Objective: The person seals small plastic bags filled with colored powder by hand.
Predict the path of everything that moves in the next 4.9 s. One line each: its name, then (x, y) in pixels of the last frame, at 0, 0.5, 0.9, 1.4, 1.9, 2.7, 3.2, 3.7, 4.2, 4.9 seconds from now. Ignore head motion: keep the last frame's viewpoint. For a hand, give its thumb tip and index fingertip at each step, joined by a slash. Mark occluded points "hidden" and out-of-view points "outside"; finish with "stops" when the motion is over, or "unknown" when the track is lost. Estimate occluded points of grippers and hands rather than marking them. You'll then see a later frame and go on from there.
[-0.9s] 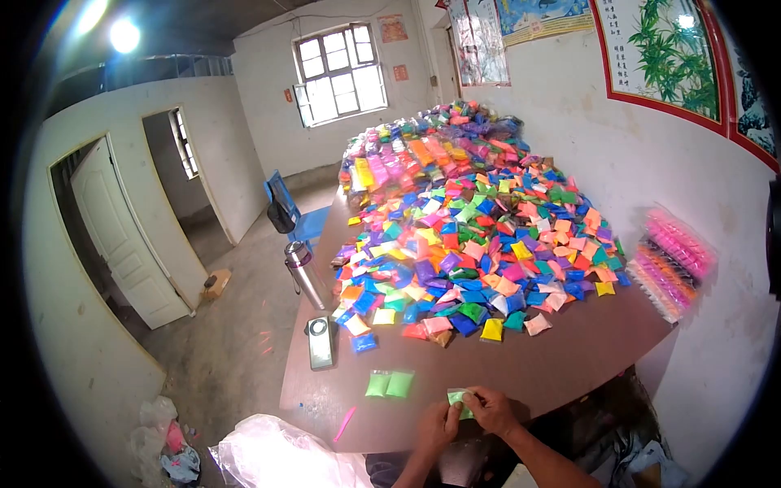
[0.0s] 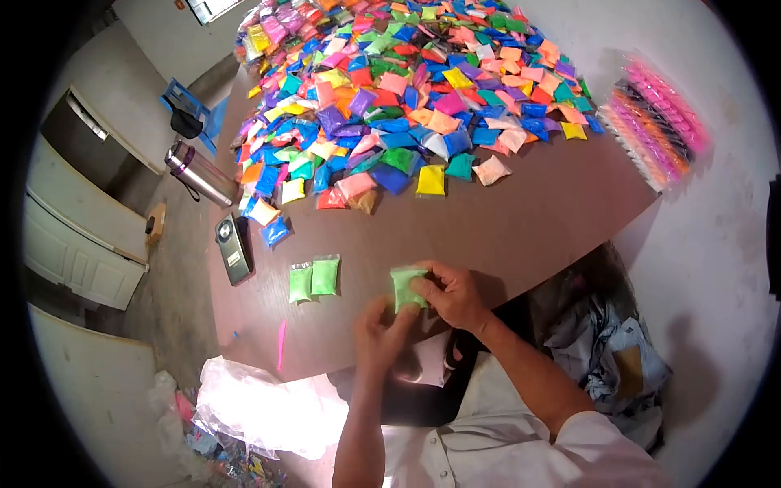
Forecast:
small bag of light green powder: (409, 288) (406, 287) (399, 294) (403, 310) (405, 311) (390, 301) (390, 302) (395, 299) (396, 298) (397, 308)
left hand: (407, 302)/(400, 308) (404, 302)/(402, 302) (396, 302)/(398, 297) (392, 297)/(396, 300) (389, 295)/(391, 302) (373, 296)/(374, 291) (378, 297)/(378, 295) (388, 301)/(387, 298) (381, 300)/(382, 299) (380, 299)/(384, 298)
right hand: (415, 284)/(411, 273) (413, 285)/(407, 275) (407, 293)/(402, 282) (405, 296)/(403, 291) (401, 298)/(402, 288) (395, 312)/(395, 291) (395, 312)/(397, 293) (401, 308)/(399, 290) (401, 308)/(400, 290) (403, 304)/(399, 299)

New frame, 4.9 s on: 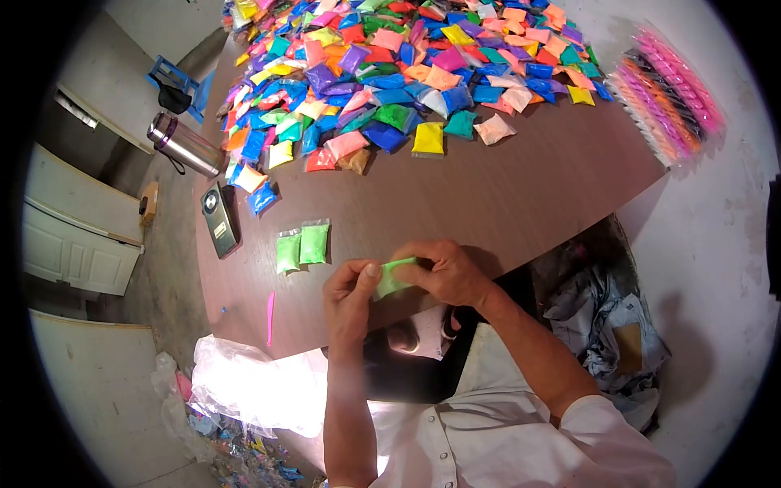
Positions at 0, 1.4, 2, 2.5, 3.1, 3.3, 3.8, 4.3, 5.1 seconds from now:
small bag of light green powder: (392, 277) (401, 251) (401, 255) (410, 263) (407, 271) (402, 274) (402, 267) (401, 262) (398, 260)
left hand: (373, 267)/(377, 266) (385, 268)/(388, 268) (402, 265)/(402, 270) (396, 270)/(399, 273) (402, 274)/(403, 265) (399, 276)/(401, 269) (401, 276)/(407, 274) (402, 278)/(405, 281) (416, 282)/(412, 272)
right hand: (398, 273)/(394, 268) (403, 259)/(402, 242) (403, 260)/(400, 245) (410, 253)/(405, 246) (407, 258)/(402, 250) (401, 260)/(397, 252) (404, 254)/(402, 249) (406, 249)/(400, 246) (408, 248)/(402, 245)

